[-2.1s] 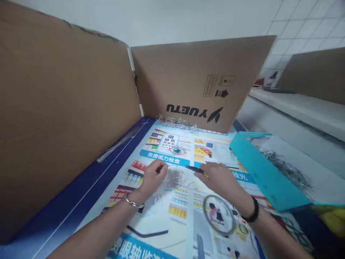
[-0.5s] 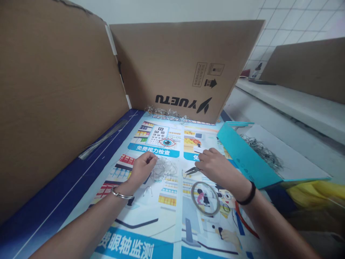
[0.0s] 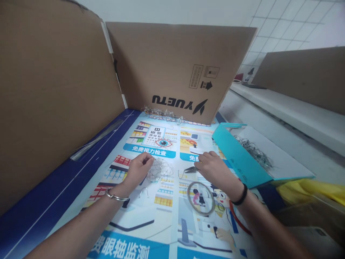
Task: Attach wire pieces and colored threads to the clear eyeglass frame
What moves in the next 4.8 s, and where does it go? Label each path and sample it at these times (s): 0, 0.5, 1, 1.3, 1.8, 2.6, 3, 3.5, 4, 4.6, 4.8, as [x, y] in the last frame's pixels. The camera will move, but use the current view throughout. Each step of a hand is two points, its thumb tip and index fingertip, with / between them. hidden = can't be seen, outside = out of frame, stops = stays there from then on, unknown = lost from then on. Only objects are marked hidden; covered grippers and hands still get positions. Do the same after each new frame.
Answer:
black needle-nose pliers: [191, 170] [190, 169] [190, 168] [188, 168] [189, 169] [172, 164] [173, 166] [173, 166] [178, 162] stops
looped silver wire frame: [160, 171] [160, 171] [161, 170] [160, 170] [161, 171] [159, 174] [158, 172] [164, 177] stops
left hand: [152, 159]/[152, 163] [153, 160]/[153, 163] [153, 160]/[154, 162] [154, 160]/[154, 162] [154, 160]/[155, 160] [158, 161]/[160, 162] [156, 160]/[157, 164] [160, 165]/[162, 169] [159, 165]/[162, 165] [159, 162]/[159, 161] [159, 162]/[160, 162]
right hand: [200, 167]/[201, 170] [198, 166]/[199, 169] [199, 165]/[199, 168] [197, 165]/[198, 169] [197, 166]/[198, 169] [181, 164]/[180, 166] [180, 165]/[180, 167] [178, 166]/[178, 168] [181, 164]/[183, 165] [181, 161]/[181, 162] [181, 161]/[180, 162]

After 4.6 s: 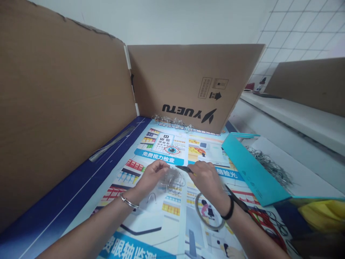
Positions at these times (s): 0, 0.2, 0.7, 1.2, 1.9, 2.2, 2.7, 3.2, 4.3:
looped silver wire frame: [172, 181] [172, 181] [171, 185] [172, 186] [172, 182] [169, 184] [166, 184] [164, 188] [164, 186]
left hand: [168, 169]/[168, 168] [168, 168]/[168, 169] [167, 173]/[169, 171] [166, 176]/[166, 178] [169, 170]/[163, 173] [168, 169]/[164, 174] [169, 170]/[165, 174] stops

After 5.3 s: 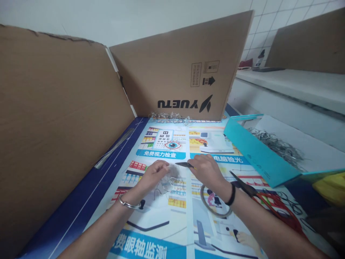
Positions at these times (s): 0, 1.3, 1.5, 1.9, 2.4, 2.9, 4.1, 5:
right hand: [191, 166]/[190, 166] [188, 166]/[187, 167] [187, 169]/[186, 172] [186, 170]/[186, 172] [179, 172]/[184, 180] [182, 169]/[187, 176] [181, 172]/[189, 178] [189, 170]/[189, 174]

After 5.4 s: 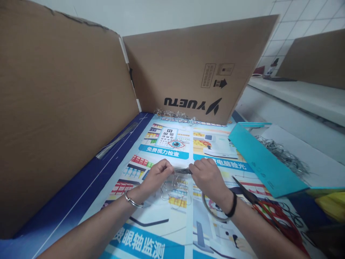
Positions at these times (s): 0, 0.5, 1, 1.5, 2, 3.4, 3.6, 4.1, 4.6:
black needle-nose pliers: [184, 171] [185, 171] [186, 171] [184, 174] [189, 165] [182, 175] stops
left hand: [173, 167]/[171, 172] [173, 168]/[171, 172] [175, 170]/[178, 170] [176, 171]/[176, 175] [170, 166]/[170, 169] [172, 168]/[171, 172] stops
right hand: [193, 169]/[193, 172] [193, 170]/[191, 173] [192, 173]/[190, 175] [190, 175]/[189, 176] [194, 167]/[192, 167] [189, 173]/[189, 176] [189, 174]/[189, 177] [188, 177]/[188, 177] [190, 175]/[190, 177]

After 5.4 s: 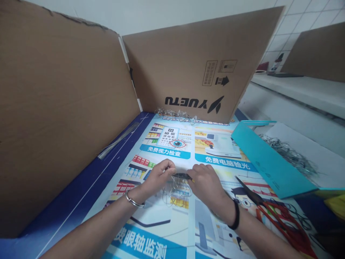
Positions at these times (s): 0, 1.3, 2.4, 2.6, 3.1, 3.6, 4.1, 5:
left hand: [175, 169]/[174, 173] [178, 174]/[178, 175] [178, 174]/[177, 179] [178, 176]/[176, 179] [176, 177]/[176, 179] [176, 176]/[176, 180] [175, 176]/[175, 179] [178, 171]/[175, 178]
right hand: [190, 178]/[190, 179] [197, 177]/[195, 178] [199, 174]/[194, 173] [197, 174]/[192, 174] [196, 175]/[192, 176] [196, 176]/[191, 175] [197, 176]/[194, 177] [198, 174]/[195, 170]

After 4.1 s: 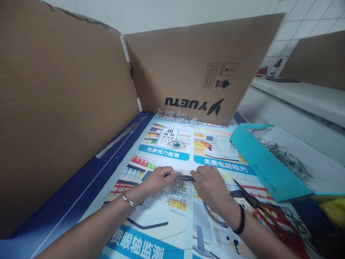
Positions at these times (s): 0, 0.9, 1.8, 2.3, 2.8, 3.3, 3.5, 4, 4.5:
right hand: [196, 178]/[193, 179] [197, 176]/[194, 173] [196, 175]/[193, 170] [197, 175]/[193, 170] [197, 176]/[193, 173] [197, 176]/[193, 172] [196, 176]/[193, 173] [198, 178]/[194, 180] [194, 182]/[191, 184]

